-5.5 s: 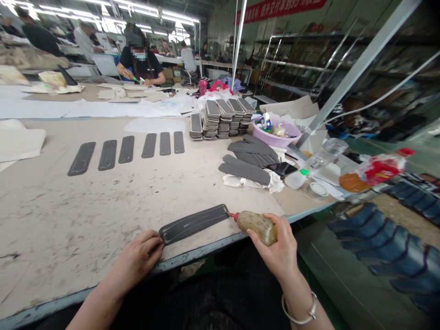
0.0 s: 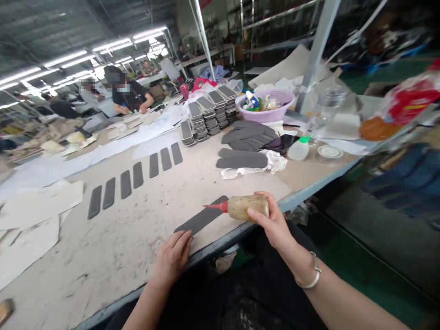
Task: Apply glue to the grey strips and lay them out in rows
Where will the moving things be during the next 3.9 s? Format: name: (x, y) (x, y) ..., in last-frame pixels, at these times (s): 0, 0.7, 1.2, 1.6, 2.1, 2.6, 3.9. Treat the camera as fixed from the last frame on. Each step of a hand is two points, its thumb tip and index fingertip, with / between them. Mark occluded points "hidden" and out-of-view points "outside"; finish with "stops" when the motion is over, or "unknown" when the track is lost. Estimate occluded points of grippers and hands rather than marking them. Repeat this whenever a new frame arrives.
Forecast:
glue bottle with red nozzle: (245, 207) (196, 238) (216, 225) (241, 210) (202, 238) (201, 246) (241, 211)
grey rounded strip: (201, 218) (189, 222) stops
left hand: (188, 242)/(191, 234) (177, 250)/(183, 244) (178, 248)/(183, 243) (179, 249)/(183, 243) (177, 247)/(182, 244) (177, 247)/(182, 243) (179, 244)/(182, 244)
right hand: (251, 211)/(257, 196) (198, 248)/(200, 229) (219, 233)/(222, 217) (241, 217)/(248, 203) (204, 247)/(208, 228) (204, 254)/(205, 235) (242, 215)/(249, 201)

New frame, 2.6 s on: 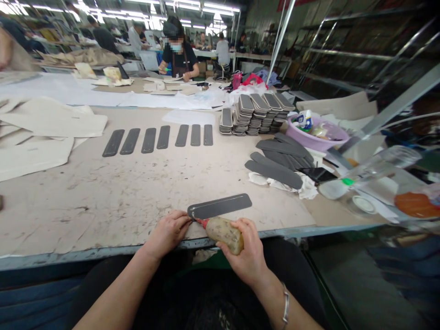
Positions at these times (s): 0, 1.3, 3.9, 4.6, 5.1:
glue bottle with red nozzle: (223, 233) (275, 219) hidden (253, 216) (286, 218)
grey rounded strip: (220, 206) (217, 207) (91, 155) stops
left hand: (190, 222)/(193, 221) (193, 221)/(192, 221) (84, 173)/(74, 175) unknown
right hand: (222, 242)/(232, 225) (273, 223)/(288, 214) unknown

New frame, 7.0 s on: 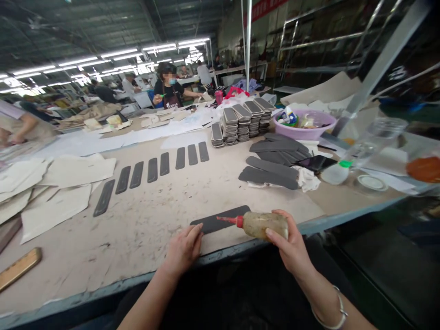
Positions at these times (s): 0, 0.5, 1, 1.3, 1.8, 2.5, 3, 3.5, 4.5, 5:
glue bottle with red nozzle: (262, 225) (236, 231) (221, 234) (229, 228) (262, 213) (223, 237) (262, 224) (239, 230) (271, 219) (283, 214)
grey rounded strip: (220, 220) (220, 216) (220, 216) (220, 216) (219, 217) (220, 216) (219, 217) (219, 217) (218, 217) (207, 179)
left hand: (198, 236)/(200, 226) (194, 241)/(197, 238) (193, 240)/(197, 239) (194, 239)/(197, 238) (195, 240)/(197, 238) (194, 239)/(196, 241) (196, 239)/(196, 239) (196, 237)/(196, 238) (196, 235)/(196, 237) (182, 179)/(178, 182)
right hand: (265, 229)/(272, 212) (236, 238)/(245, 219) (221, 244)/(228, 225) (229, 236)/(235, 221) (260, 218)/(270, 207) (223, 248)/(229, 228) (261, 229)/(269, 217) (240, 239)/(246, 221) (271, 224)/(281, 210) (293, 218)/(296, 206)

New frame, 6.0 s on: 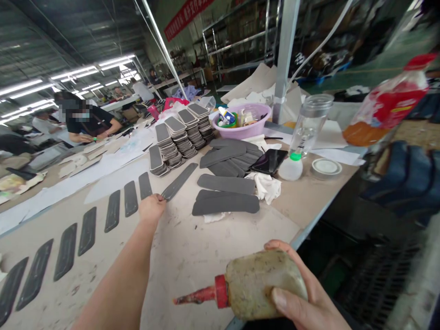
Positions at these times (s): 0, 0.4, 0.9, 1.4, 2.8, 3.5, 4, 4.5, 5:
glue bottle with red nozzle: (263, 285) (264, 277) (264, 276) (252, 297) (211, 312) outside outside (228, 327) (222, 310)
grey rounded strip: (226, 203) (226, 203) (227, 201) (174, 267) (169, 316) stops
left hand: (163, 201)/(162, 202) (160, 195)/(160, 195) (203, 214)/(204, 211) (148, 328)/(148, 315) outside outside outside outside outside
right hand: (280, 290)/(268, 250) (281, 285)/(271, 246) (280, 283)/(275, 248) (266, 314)/(267, 264) (213, 324)/(217, 293) outside outside outside/(236, 310) (224, 325)/(226, 297)

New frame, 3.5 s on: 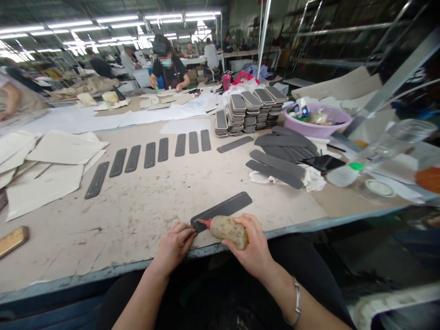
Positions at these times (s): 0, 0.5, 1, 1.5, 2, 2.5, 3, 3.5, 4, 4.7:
glue bottle with red nozzle: (228, 230) (234, 236) (272, 221) (266, 216) (277, 211) (286, 217) (304, 216) (304, 212) (304, 212) (308, 210)
grey rounded strip: (221, 210) (222, 210) (221, 211) (221, 211) (219, 211) (212, 191) (212, 122) (229, 159) (234, 153) (235, 153)
left hand: (195, 234)/(197, 233) (195, 234)/(198, 233) (197, 233)/(197, 233) (198, 233)/(197, 231) (199, 233)/(198, 232) (184, 195)/(180, 195) (199, 130)/(193, 132) (217, 170)/(214, 171) (224, 164)/(222, 164) (256, 166)/(253, 167)
right hand: (228, 238)/(236, 220) (234, 246)/(241, 226) (270, 227)/(282, 215) (264, 223)/(273, 211) (276, 218)/(287, 207) (292, 224)/(300, 209) (314, 222)/(315, 208) (318, 216)/(313, 205) (317, 216)/(311, 205) (322, 215)/(319, 206)

